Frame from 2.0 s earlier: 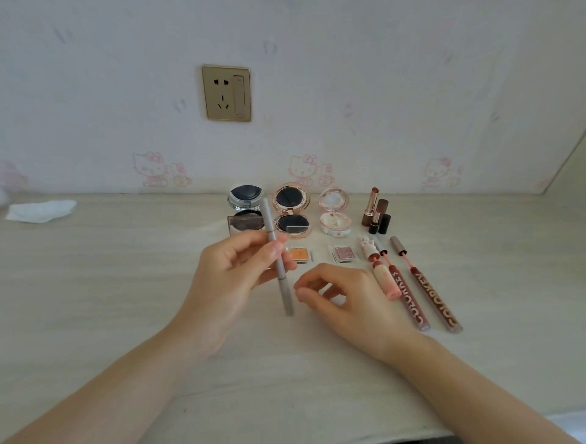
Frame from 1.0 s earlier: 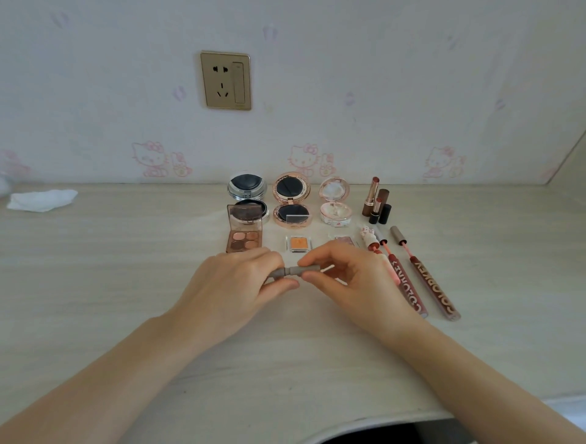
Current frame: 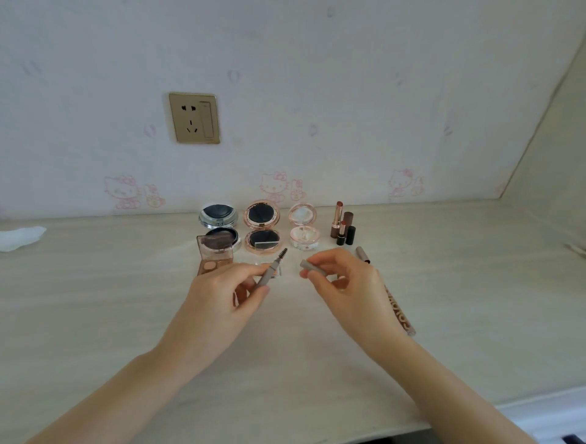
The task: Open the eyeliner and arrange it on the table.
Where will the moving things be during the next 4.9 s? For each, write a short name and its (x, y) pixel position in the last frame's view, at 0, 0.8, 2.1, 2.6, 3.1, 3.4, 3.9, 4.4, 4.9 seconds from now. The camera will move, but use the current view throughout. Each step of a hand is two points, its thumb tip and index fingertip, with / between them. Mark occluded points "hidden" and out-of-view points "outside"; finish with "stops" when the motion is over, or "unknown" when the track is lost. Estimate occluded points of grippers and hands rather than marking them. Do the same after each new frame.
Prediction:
gray makeup pencil: (266, 276) (416, 302) (399, 297) (399, 298) (396, 292) stops
gray pencil cap: (312, 268) (429, 262) (402, 274) (394, 277) stops
white eyeliner pen: hidden outside outside outside outside outside outside outside (576, 268)
left hand: (265, 291)/(273, 275) (426, 270)/(424, 269) (422, 306)/(405, 291) (423, 301)/(408, 287) (458, 264)/(454, 259) (515, 267)/(511, 262) (580, 252)/outside (579, 249)/outside (548, 253)/(556, 255)
right hand: (308, 268)/(307, 264) (424, 264)/(424, 264) (399, 271)/(395, 267) (408, 268)/(399, 261) (496, 272)/(484, 262) (575, 281)/(563, 269) outside outside outside

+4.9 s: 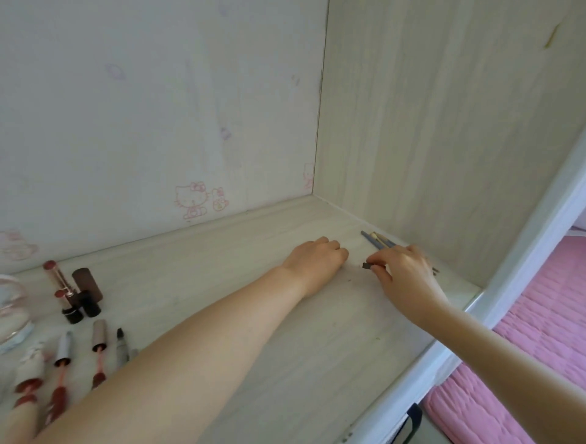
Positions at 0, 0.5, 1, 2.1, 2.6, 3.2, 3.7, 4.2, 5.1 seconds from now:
white eyeliner pen: (354, 264) (290, 271) (111, 338) outside outside outside outside outside outside
dark eyeliner cap: (367, 265) (315, 276) (157, 341) outside outside outside outside outside outside
left hand: (331, 255)/(340, 253) (277, 271)/(276, 272) (72, 360)/(73, 354) outside outside outside unknown
right hand: (375, 261)/(367, 259) (322, 271)/(311, 274) (184, 315)/(167, 345) outside outside outside outside outside outside

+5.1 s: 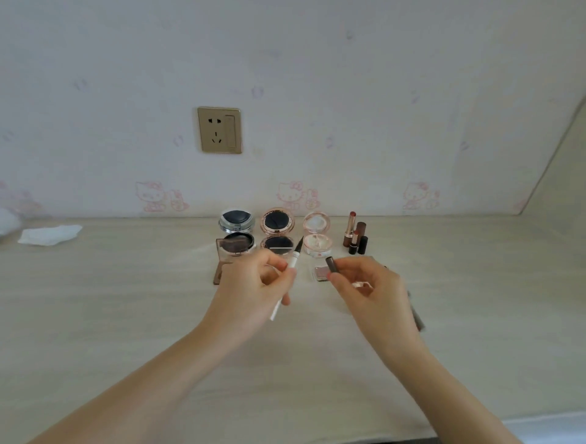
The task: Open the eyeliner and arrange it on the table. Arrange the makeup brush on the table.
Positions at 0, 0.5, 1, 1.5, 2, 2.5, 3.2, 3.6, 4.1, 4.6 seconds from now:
white eyeliner pen: (286, 279) (402, 287) (437, 319) (431, 295) (423, 288) (407, 278) stops
dark eyeliner cap: (331, 265) (435, 276) (448, 287) (448, 292) (425, 289) (418, 285) (416, 287) (416, 287) (416, 287) hidden
left hand: (294, 268)/(292, 275) (414, 275)/(396, 291) (438, 289)/(436, 295) (458, 339)/(446, 321) (456, 324)/(441, 318) (444, 313)/(433, 301) (541, 302)/(544, 299) outside outside outside
right hand: (330, 274)/(329, 266) (434, 283)/(437, 280) (454, 290)/(448, 279) (458, 299)/(445, 276) (436, 293)/(422, 279) (433, 294)/(420, 277) outside/(573, 293) outside outside outside

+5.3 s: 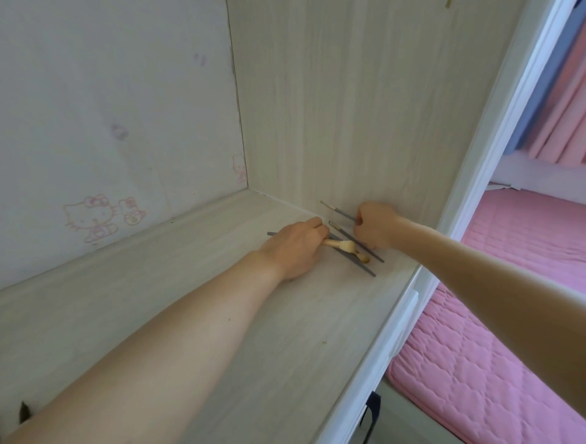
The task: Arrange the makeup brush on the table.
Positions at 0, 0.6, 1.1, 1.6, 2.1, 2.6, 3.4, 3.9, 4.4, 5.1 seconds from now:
large gray-handled makeup brush: (320, 242) (314, 251) (304, 255) (290, 260) (286, 256) (268, 257) (183, 286) outside hidden hidden
slim fluffy gray-handled brush: (346, 255) (323, 264) (318, 266) (304, 275) (289, 283) (272, 251) (186, 279) outside hidden hidden
medium gray-handled makeup brush: (344, 244) (344, 244) (344, 244) (344, 244) (344, 244) (335, 251) (299, 251) (97, 380) outside hidden
thin gray-handled detail brush: (353, 218) (362, 225) (363, 230) (355, 222) (336, 217) (325, 236) (293, 225) (112, 336) outside outside
thin gray-handled detail brush: (357, 243) (354, 242) (361, 230) (352, 221) (333, 215) (321, 235) (272, 238) outside hidden hidden
left hand: (311, 241)/(323, 239) (315, 246)/(317, 248) (302, 243)/(306, 247) (289, 257)/(296, 258) (298, 260)/(292, 263) (270, 258)/(260, 257) (195, 268)/(203, 269) outside unknown
right hand: (358, 223)/(360, 228) (364, 239)/(371, 242) (358, 238)/(373, 251) (361, 230)/(362, 240) (351, 235)/(339, 228) (341, 247)/(331, 246) (295, 245)/(292, 254) (103, 371)/(99, 381) outside outside

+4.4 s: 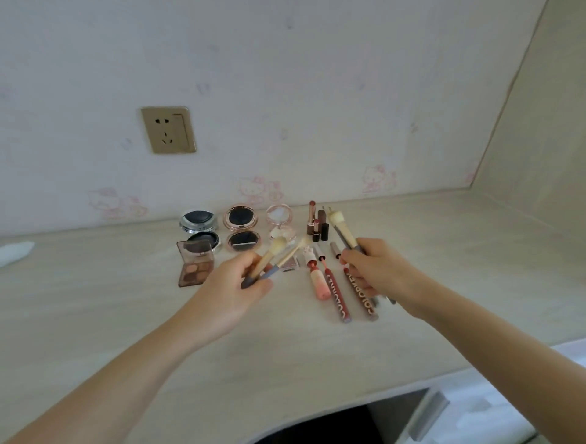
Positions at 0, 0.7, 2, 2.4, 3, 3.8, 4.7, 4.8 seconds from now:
large gray-handled makeup brush: (255, 272) (230, 328) (224, 320) (226, 339) (221, 335) (221, 335) (221, 335) (225, 328)
slim fluffy gray-handled brush: (270, 272) (236, 333) (238, 341) (234, 353) (234, 353) (234, 353) (239, 344) (237, 337)
medium gray-handled makeup brush: (360, 253) (297, 277) (293, 286) (291, 292) (252, 284) (249, 288) (219, 301) (218, 299)
thin gray-handled detail brush: (353, 247) (292, 274) (286, 284) (281, 291) (240, 280) (250, 291) (230, 308) (231, 307)
thin gray-handled detail brush: hidden hidden hidden (279, 291) (238, 280) hidden (226, 332) (230, 324)
left hand: (272, 279)/(267, 280) (233, 334)/(243, 323) (231, 345)/(241, 334) (222, 355)/(230, 349) (244, 261)/(256, 264) (232, 285)/(234, 285) (219, 335)/(227, 292) (214, 327)/(224, 291)
right hand: (346, 254)/(344, 264) (283, 280)/(282, 290) (277, 292)/(278, 302) (271, 293)/(266, 304) (230, 289)/(228, 296) (273, 275)/(262, 274) (273, 293)/(261, 290) (276, 292)/(264, 283)

